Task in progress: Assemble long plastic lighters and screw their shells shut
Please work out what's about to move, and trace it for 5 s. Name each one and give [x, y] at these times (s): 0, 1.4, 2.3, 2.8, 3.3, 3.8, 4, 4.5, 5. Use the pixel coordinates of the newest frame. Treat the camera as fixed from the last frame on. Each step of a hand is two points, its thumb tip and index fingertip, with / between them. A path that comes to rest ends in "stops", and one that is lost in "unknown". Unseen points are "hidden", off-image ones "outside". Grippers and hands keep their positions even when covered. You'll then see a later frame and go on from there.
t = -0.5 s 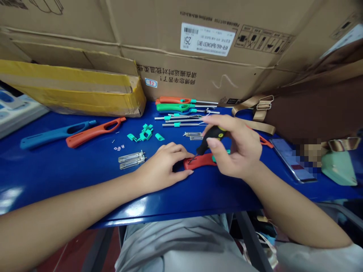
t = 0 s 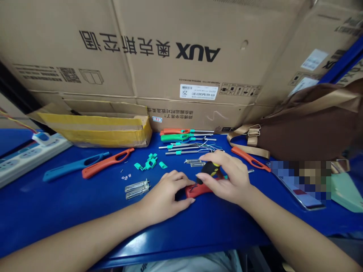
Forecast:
black and yellow screwdriver: [209, 171] [205, 173] [201, 172] [200, 171] [202, 174] [202, 172] [203, 175] [200, 170] [198, 171]
right hand: [201, 174]/[199, 159] [199, 180]/[193, 163] [206, 171]/[192, 154] [199, 174]/[192, 161] [199, 179]/[193, 161] [205, 175]/[192, 154] [195, 179]/[191, 161] [200, 174]/[189, 157] [200, 175]/[188, 160]

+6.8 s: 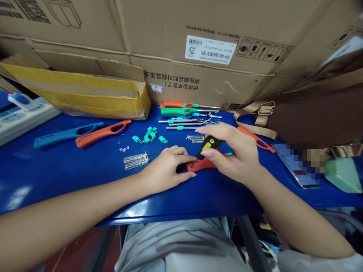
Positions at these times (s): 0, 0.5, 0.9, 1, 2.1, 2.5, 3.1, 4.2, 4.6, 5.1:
red long lighter: [208, 163] [209, 163] [201, 165] [203, 164] [208, 162] [207, 164] [205, 165] [193, 99] [188, 105] [190, 106]
black and yellow screwdriver: [207, 147] [207, 145] [207, 152] [208, 148] [206, 146] [209, 141] [207, 140] [202, 153] stops
left hand: [195, 174]/[198, 163] [196, 174]/[198, 164] [195, 173]/[197, 164] [195, 174]/[197, 166] [196, 174]/[196, 166] [190, 172]/[196, 165] [174, 171]/[177, 172] [181, 101]/[171, 104] [173, 107]/[172, 99] [176, 104]/[179, 101]
right hand: [203, 151]/[196, 133] [208, 144]/[196, 130] [198, 154]/[195, 145] [202, 152]/[196, 138] [208, 151]/[195, 131] [209, 146]/[201, 124] [207, 141]/[208, 134] [205, 131]/[202, 120] [204, 132]/[204, 128] [204, 132]/[203, 126]

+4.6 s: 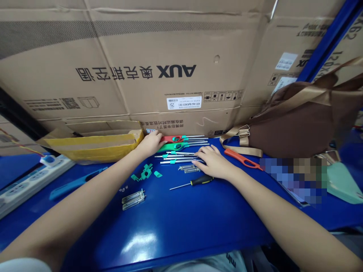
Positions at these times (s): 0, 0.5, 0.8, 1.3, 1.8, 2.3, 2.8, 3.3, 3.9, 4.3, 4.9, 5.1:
green long lighter: [176, 147] [176, 147] [179, 150] [179, 149] [179, 146] [179, 146] [180, 147] [183, 151] [183, 151] [183, 151] [180, 153] [180, 153]
left hand: [166, 143]/[165, 137] [168, 141]/[170, 138] [175, 152]/[175, 148] [176, 153]/[177, 147] [176, 149]/[174, 146] [176, 149]/[175, 146] [174, 150]/[174, 147] [171, 160]/[172, 159] [176, 158]/[179, 156] [173, 158]/[175, 159] [167, 157]/[170, 152] [164, 158]/[165, 153]
right hand: [193, 162]/[194, 158] [193, 162]/[193, 155] [192, 161]/[191, 153] [192, 161]/[192, 155] [192, 161]/[191, 155] [192, 161]/[191, 155] [192, 162]/[191, 155] [195, 161]/[191, 159] [198, 162]/[192, 162] [206, 158]/[198, 160] [199, 155]/[193, 151] [198, 155]/[194, 150]

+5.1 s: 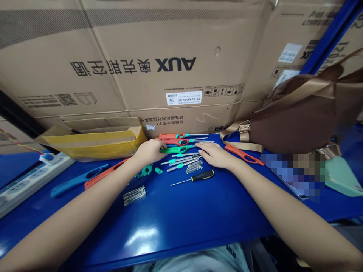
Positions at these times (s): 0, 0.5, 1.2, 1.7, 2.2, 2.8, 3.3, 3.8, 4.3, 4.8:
orange slotted shell half: [244, 155] [244, 155] [244, 155] [244, 155] [244, 155] [237, 152] [234, 155] [188, 195] [198, 189] [195, 187]
orange shell half: hidden hidden hidden hidden hidden hidden hidden [211, 205] [199, 204] [196, 201]
left hand: [164, 154]/[166, 149] [168, 149]/[165, 144] [168, 149]/[171, 146] [168, 145]/[167, 139] [167, 145]/[167, 143] [176, 154]/[176, 148] [179, 184]/[184, 178] [186, 203]/[185, 189] [183, 209]/[185, 180] [180, 207]/[182, 182]
right hand: [199, 151]/[194, 146] [198, 152]/[194, 146] [196, 153]/[193, 147] [196, 154]/[194, 148] [196, 154]/[193, 148] [233, 152]/[233, 146] [227, 151]/[230, 148] [193, 203]/[189, 195] [199, 185]/[196, 189] [191, 181]/[191, 184]

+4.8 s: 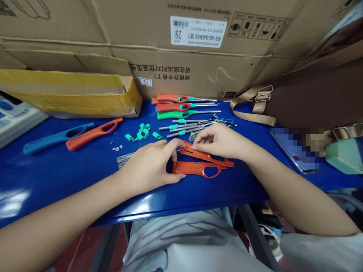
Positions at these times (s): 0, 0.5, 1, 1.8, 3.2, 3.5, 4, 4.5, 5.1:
black and yellow screwdriver: [195, 147] [195, 147] [195, 147] [198, 145] [228, 135] [236, 139] [233, 139] stops
orange slotted shell half: [206, 156] [206, 151] [213, 169] [196, 178] [190, 160] stops
orange shell half: [199, 168] [197, 169] [190, 155] [190, 145] stops
left hand: [181, 174]/[185, 149] [179, 173]/[182, 152] [176, 162]/[173, 149] [188, 192]/[184, 176] [182, 170]/[186, 154] [181, 169]/[186, 154] [169, 138]/[170, 134] [165, 137]/[168, 135] [168, 136]/[167, 136]
right hand: [195, 149]/[194, 152] [194, 144]/[195, 148] [204, 163]/[204, 169] [210, 144]/[209, 143] [239, 139]/[239, 135] [237, 138]/[240, 135] [195, 132]/[194, 131] [217, 120]/[209, 120] [204, 126]/[202, 125]

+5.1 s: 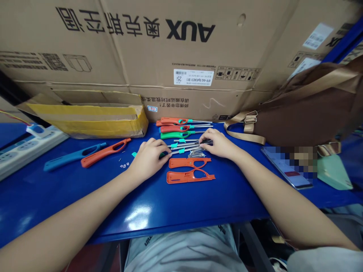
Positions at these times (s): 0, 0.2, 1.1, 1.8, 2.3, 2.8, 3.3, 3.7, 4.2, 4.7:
metal nozzle tube with wires: [188, 141] [188, 141] [194, 139] [194, 140] [201, 124] [203, 130] [196, 121] [192, 127] [197, 124] [190, 118]
left hand: [171, 154]/[169, 154] [170, 152]/[168, 154] [167, 152]/[166, 152] [166, 152]/[166, 152] [168, 148]/[170, 145] [197, 137]/[197, 135] [195, 126]/[191, 131] [194, 129]/[188, 135] [198, 126]/[194, 134] [190, 122]/[187, 129]
right hand: [202, 145]/[200, 144] [204, 143]/[202, 144] [210, 137]/[213, 137] [209, 135]/[206, 137] [217, 120]/[217, 119] [212, 126]/[210, 125] [218, 134]/[215, 131] [216, 131]/[215, 134] [214, 134]/[212, 136] [216, 136]/[214, 137]

